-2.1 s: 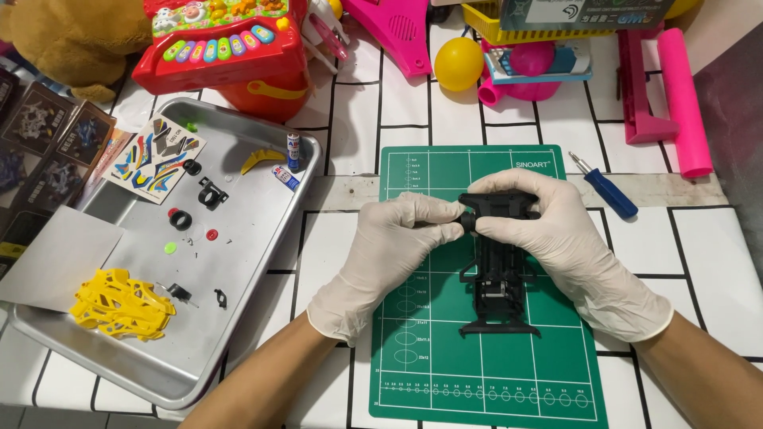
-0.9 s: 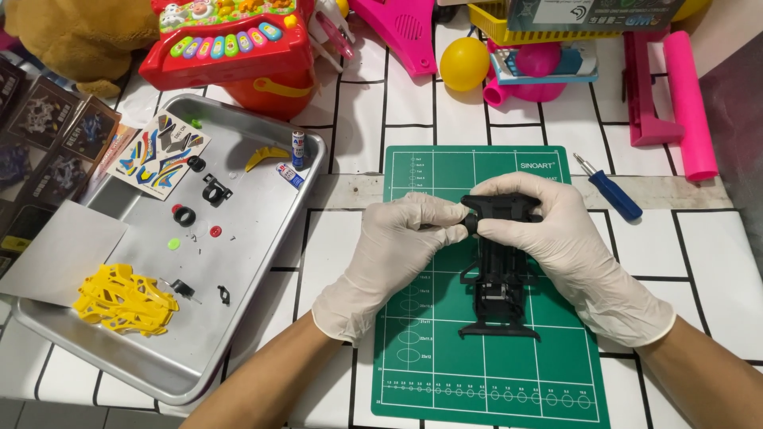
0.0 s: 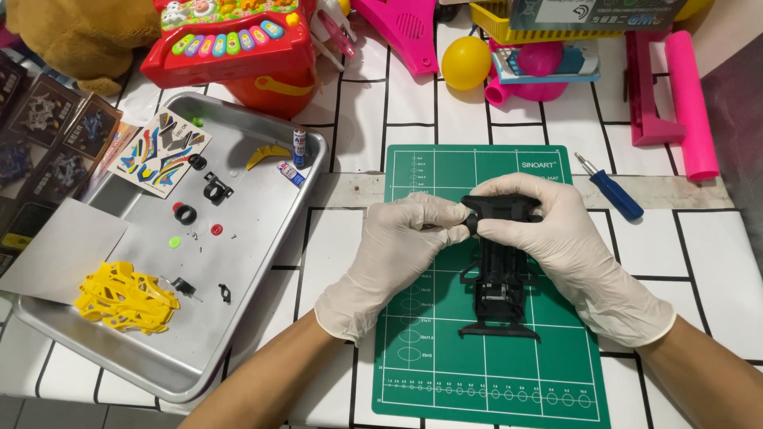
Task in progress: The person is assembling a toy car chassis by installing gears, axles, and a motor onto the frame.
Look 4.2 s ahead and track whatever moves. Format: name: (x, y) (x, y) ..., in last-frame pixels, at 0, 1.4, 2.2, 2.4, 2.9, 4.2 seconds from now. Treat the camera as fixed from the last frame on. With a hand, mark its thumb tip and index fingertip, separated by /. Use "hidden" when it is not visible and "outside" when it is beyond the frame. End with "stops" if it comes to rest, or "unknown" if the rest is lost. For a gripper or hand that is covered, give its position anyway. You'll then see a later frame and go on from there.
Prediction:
black toy car chassis: (501, 265) (480, 249) (479, 246) stops
black toy wheel: (472, 223) (447, 209) (445, 208) (444, 207) hidden hidden
left hand: (469, 233)/(468, 208) (444, 215)/(458, 179) (439, 218)/(449, 195) stops
right hand: (469, 227)/(473, 188) (509, 213)/(497, 178) (503, 218)/(498, 192) (504, 216)/(497, 191) (504, 214)/(496, 190) (504, 213)/(501, 196)

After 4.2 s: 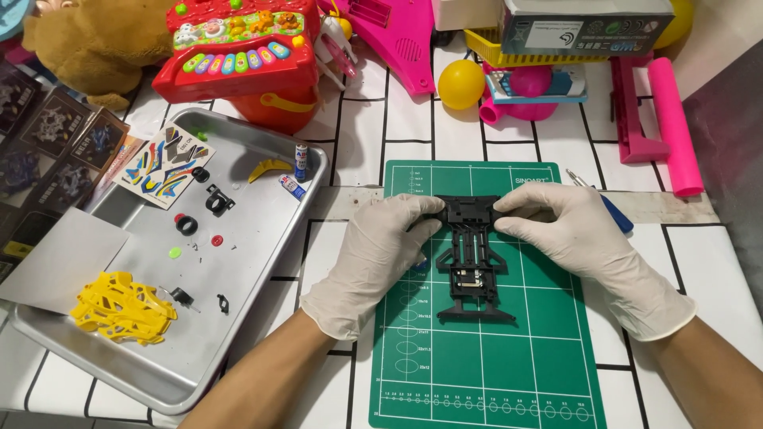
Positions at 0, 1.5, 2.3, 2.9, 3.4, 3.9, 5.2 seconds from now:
thin metal axle: (165, 291) (165, 291) (165, 291) hidden hidden (172, 297) (250, 246)
left hand: (440, 227)/(444, 209) (438, 229)/(445, 209) (418, 204)/(430, 202) (239, 185)/(237, 208) (144, 260)/(177, 258) (153, 306)/(177, 298) (228, 253)/(234, 227)
right hand: (499, 226)/(495, 210) (477, 228)/(466, 204) (492, 207)/(480, 192) (497, 207)/(485, 189) (498, 207)/(487, 188) (496, 208)/(485, 190) (509, 202)/(497, 186)

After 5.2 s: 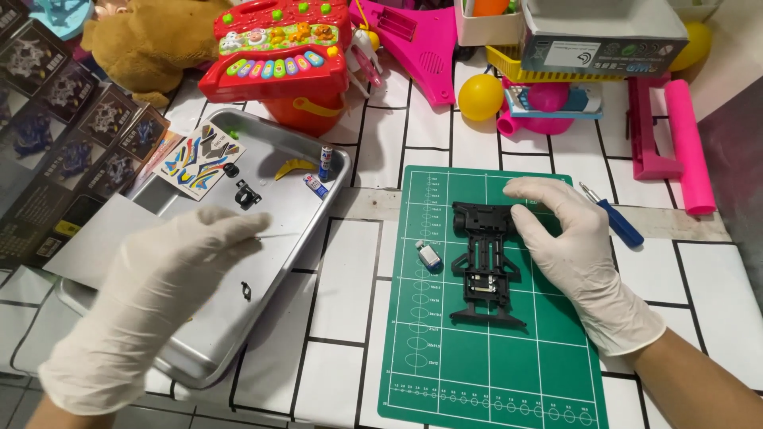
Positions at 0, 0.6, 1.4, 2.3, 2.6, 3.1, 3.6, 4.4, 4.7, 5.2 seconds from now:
black toy wheel: (231, 169) (231, 169) hidden (229, 163) (356, 200) (467, 225) (461, 235) (461, 240) (463, 241) (470, 248)
thin metal axle: (274, 235) (463, 262) (477, 236) (482, 235) (489, 230) (487, 232) (477, 237) (477, 241) (477, 242) (482, 252)
left hand: (254, 240)/(261, 216) (454, 253)/(441, 237) (277, 176)/(316, 160) (228, 169)/(224, 165) (359, 205)/(375, 189) (463, 237)/(477, 210) (473, 248)/(473, 211) (473, 253)/(476, 217) (474, 254)/(478, 218) (472, 264)/(477, 232)
right hand: (518, 207)/(508, 191) (463, 278)/(474, 250) (492, 239)/(484, 225) (494, 240)/(492, 231) (505, 231)/(500, 225) (501, 229)/(500, 228) (497, 239)/(482, 246) (493, 242)/(481, 248) (490, 241)/(475, 249) (494, 252)/(486, 278)

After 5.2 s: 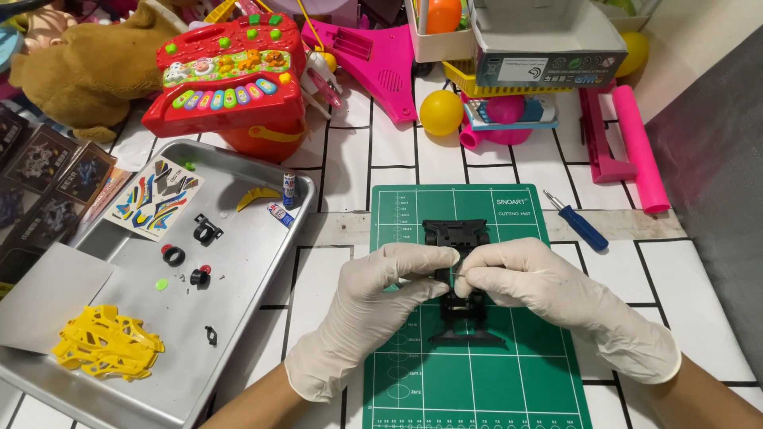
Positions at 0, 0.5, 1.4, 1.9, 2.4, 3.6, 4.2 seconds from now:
right hand: (468, 273)/(463, 300) (469, 273)/(465, 297) (463, 284)/(455, 273) (482, 265)/(467, 269) (463, 283)/(453, 287) (478, 269)/(465, 274) (458, 279)/(458, 276)

